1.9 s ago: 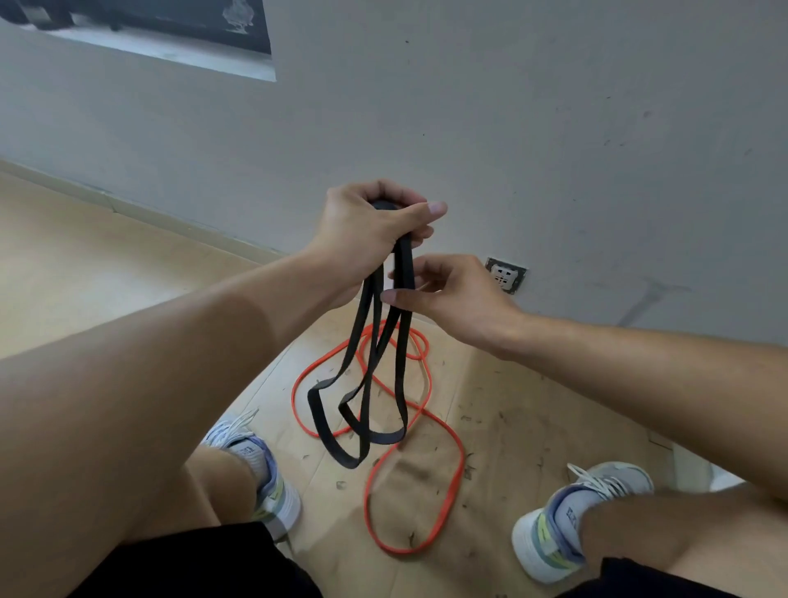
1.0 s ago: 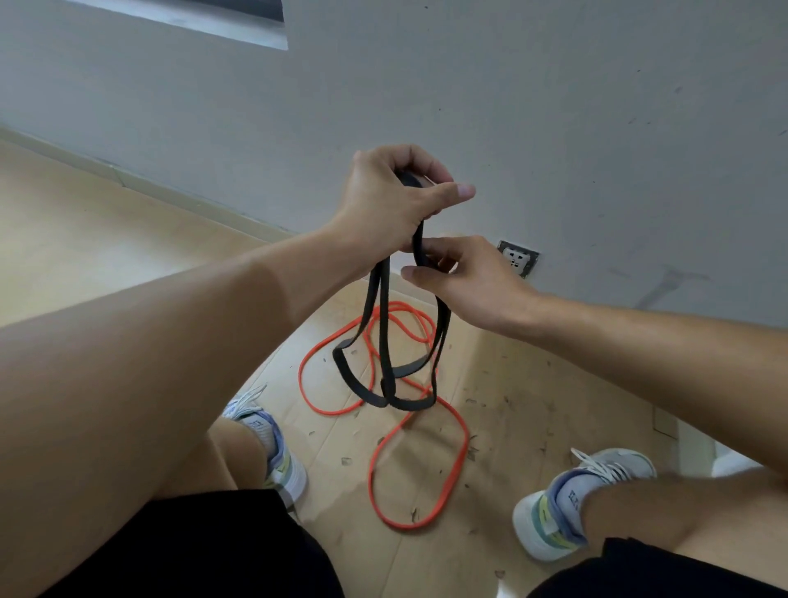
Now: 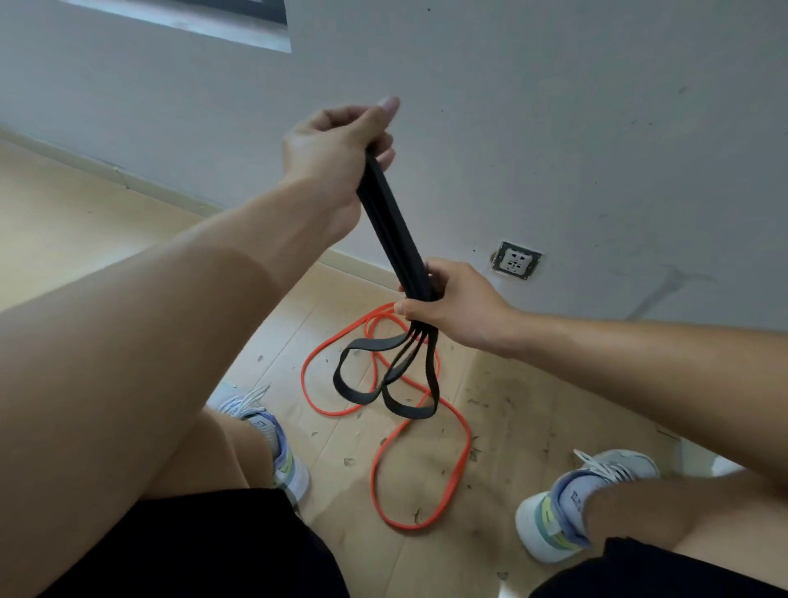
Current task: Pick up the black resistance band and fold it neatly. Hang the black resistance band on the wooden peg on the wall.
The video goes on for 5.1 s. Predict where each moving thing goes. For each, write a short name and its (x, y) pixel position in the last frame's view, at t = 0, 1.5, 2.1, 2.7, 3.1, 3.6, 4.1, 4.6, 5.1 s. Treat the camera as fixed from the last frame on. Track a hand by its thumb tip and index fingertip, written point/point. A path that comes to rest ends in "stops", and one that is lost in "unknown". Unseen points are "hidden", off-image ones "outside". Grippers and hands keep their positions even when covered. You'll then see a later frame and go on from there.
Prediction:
black resistance band: (414, 281) (423, 302) (419, 299) (496, 212) (622, 76) hidden hidden hidden hidden
left hand: (399, 115)/(376, 125) (446, 277)/(432, 262) (446, 252)/(438, 241) (491, 159)/(473, 138) outside unknown
right hand: (396, 304)/(402, 290) (441, 293)/(450, 255) (434, 286)/(443, 261) (500, 163)/(517, 129) outside unknown

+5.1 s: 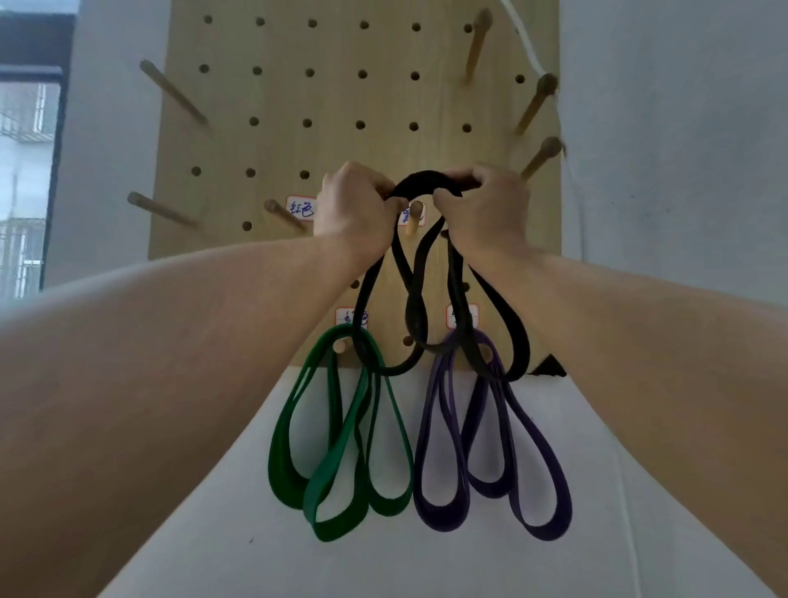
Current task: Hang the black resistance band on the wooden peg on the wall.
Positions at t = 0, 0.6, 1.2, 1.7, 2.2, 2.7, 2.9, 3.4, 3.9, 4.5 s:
black resistance band: (428, 271) (416, 292) (412, 293) (411, 302) (417, 274) (417, 284) (414, 286) (416, 285) (410, 289) (417, 275)
left hand: (399, 192)/(400, 189) (403, 255)/(398, 246) (395, 264)/(384, 265) (371, 262)/(383, 247) (377, 248)/(384, 227) (371, 251)/(396, 240) (382, 252)/(400, 235) (373, 253)/(391, 229) (373, 255)/(391, 232) (372, 313)/(362, 263)
right hand: (439, 190)/(440, 177) (422, 239)/(419, 220) (407, 253)/(407, 260) (440, 282)/(450, 274) (440, 221)/(457, 188) (419, 233)/(422, 207) (423, 228)/(428, 216) (432, 226)/(430, 217) (411, 243)/(430, 239) (413, 290)/(418, 273)

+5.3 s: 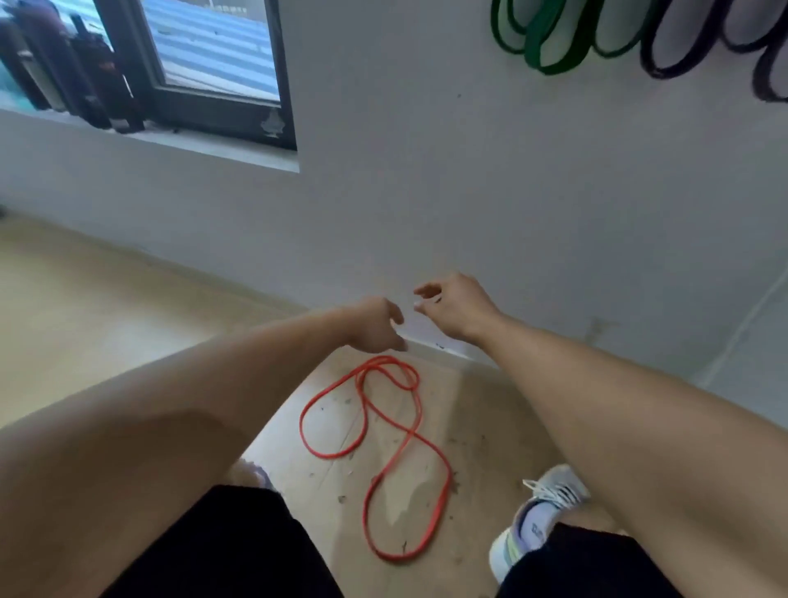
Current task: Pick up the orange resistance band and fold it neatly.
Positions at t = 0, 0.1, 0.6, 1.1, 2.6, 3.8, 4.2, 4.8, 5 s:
orange resistance band: (388, 432) (388, 432) (388, 432) (372, 421) (391, 372) (382, 363) (378, 370) (363, 365) (386, 341)
left hand: (408, 347)/(398, 320) (386, 362)/(379, 337) (342, 373)/(338, 352) (315, 389)/(314, 368) (331, 288)/(325, 295) (256, 254)/(253, 260) (305, 322)/(290, 308) (378, 317)/(364, 316) (340, 278)/(330, 281)
right hand: (413, 306)/(413, 296) (403, 333)/(401, 323) (351, 425)/(344, 414) (351, 457)/(347, 455) (376, 339)/(385, 334) (392, 350)/(387, 348) (378, 319)/(376, 307) (371, 334)/(375, 314) (392, 341)/(392, 330)

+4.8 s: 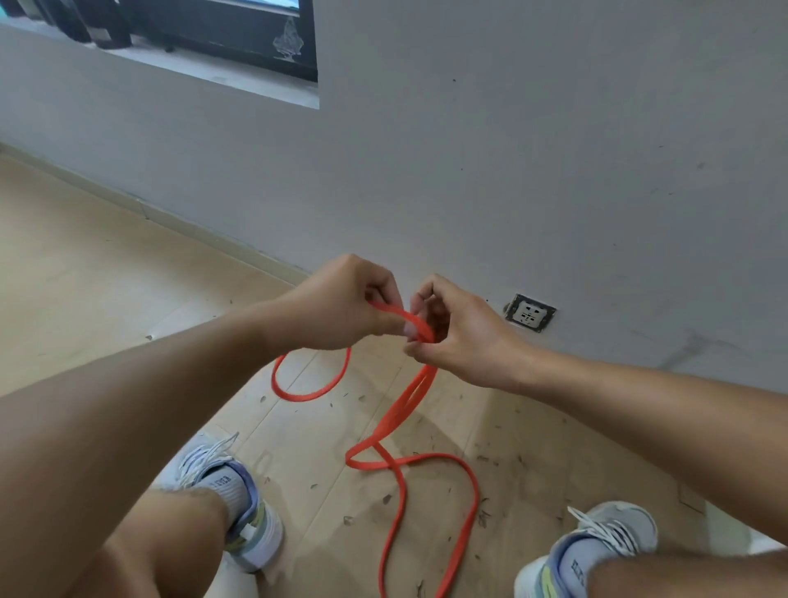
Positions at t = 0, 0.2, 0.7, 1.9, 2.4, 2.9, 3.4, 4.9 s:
orange resistance band: (400, 413) (436, 374) (422, 329) (421, 359) (418, 347) (405, 333) (406, 355) (401, 349)
left hand: (420, 326)/(399, 322) (368, 264)/(353, 266) (370, 278)/(352, 329) (429, 280)/(410, 315) (428, 255)/(410, 265) (400, 223)/(391, 245) (429, 231)/(405, 246) (428, 257)/(419, 255)
right hand: (406, 345)/(415, 318) (430, 352)/(433, 338) (432, 313)/(426, 294) (421, 327)/(423, 308) (432, 328)/(431, 307) (439, 314)/(439, 294) (435, 275)/(429, 245) (422, 300)/(415, 283)

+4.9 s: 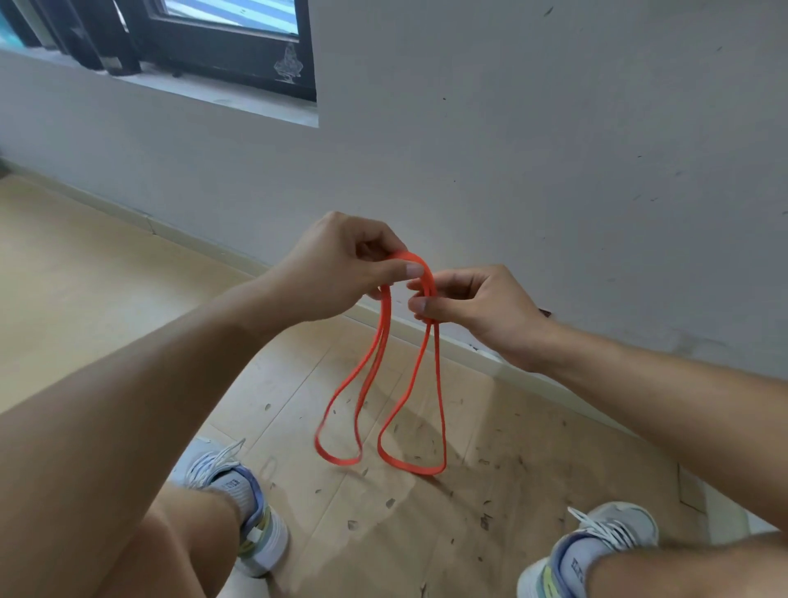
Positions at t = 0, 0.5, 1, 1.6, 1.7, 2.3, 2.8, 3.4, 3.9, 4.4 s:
orange resistance band: (396, 351) (431, 365) (426, 369) (440, 333) (437, 321) (444, 379) (416, 371) (426, 362) (420, 381) (411, 361)
left hand: (419, 265)/(411, 263) (434, 262)/(425, 261) (444, 260)/(431, 260) (392, 213)/(398, 220) (382, 202)/(389, 210) (377, 285)/(369, 254) (437, 361)/(428, 339) (418, 336)/(412, 317) (440, 334)/(422, 333) (436, 313)/(418, 315)
right hand: (415, 305)/(409, 290) (401, 328)/(403, 318) (404, 340)/(406, 329) (421, 329)/(417, 312) (422, 335)/(417, 319) (431, 336)/(428, 302) (433, 356)/(450, 321) (434, 346)/(428, 336) (435, 359)/(433, 342) (434, 337)/(429, 325)

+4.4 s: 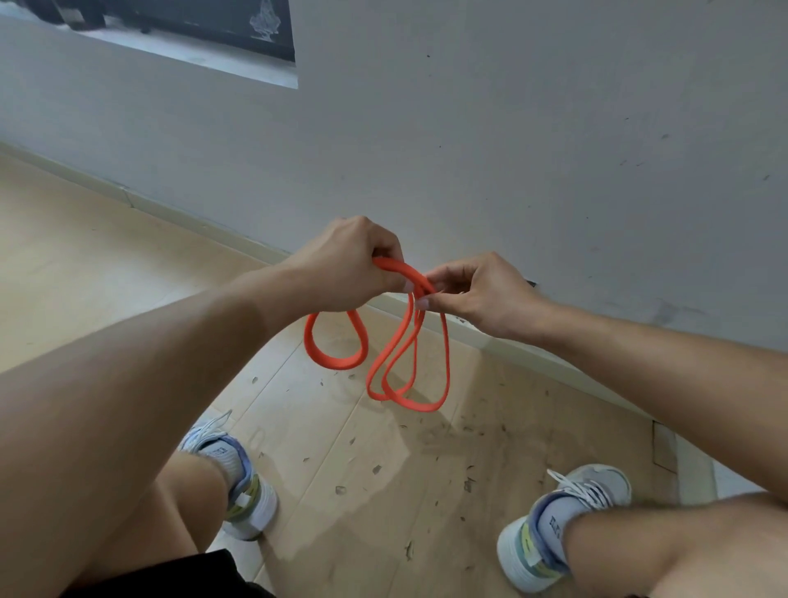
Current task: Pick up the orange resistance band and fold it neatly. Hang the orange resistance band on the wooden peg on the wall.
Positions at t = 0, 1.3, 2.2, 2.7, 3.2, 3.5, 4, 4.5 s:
orange resistance band: (392, 327) (385, 330) (610, 133) outside hidden hidden outside outside
left hand: (417, 278)/(399, 280) (417, 271)/(398, 273) outside unknown
right hand: (415, 302)/(411, 291) (407, 302)/(409, 280) outside unknown

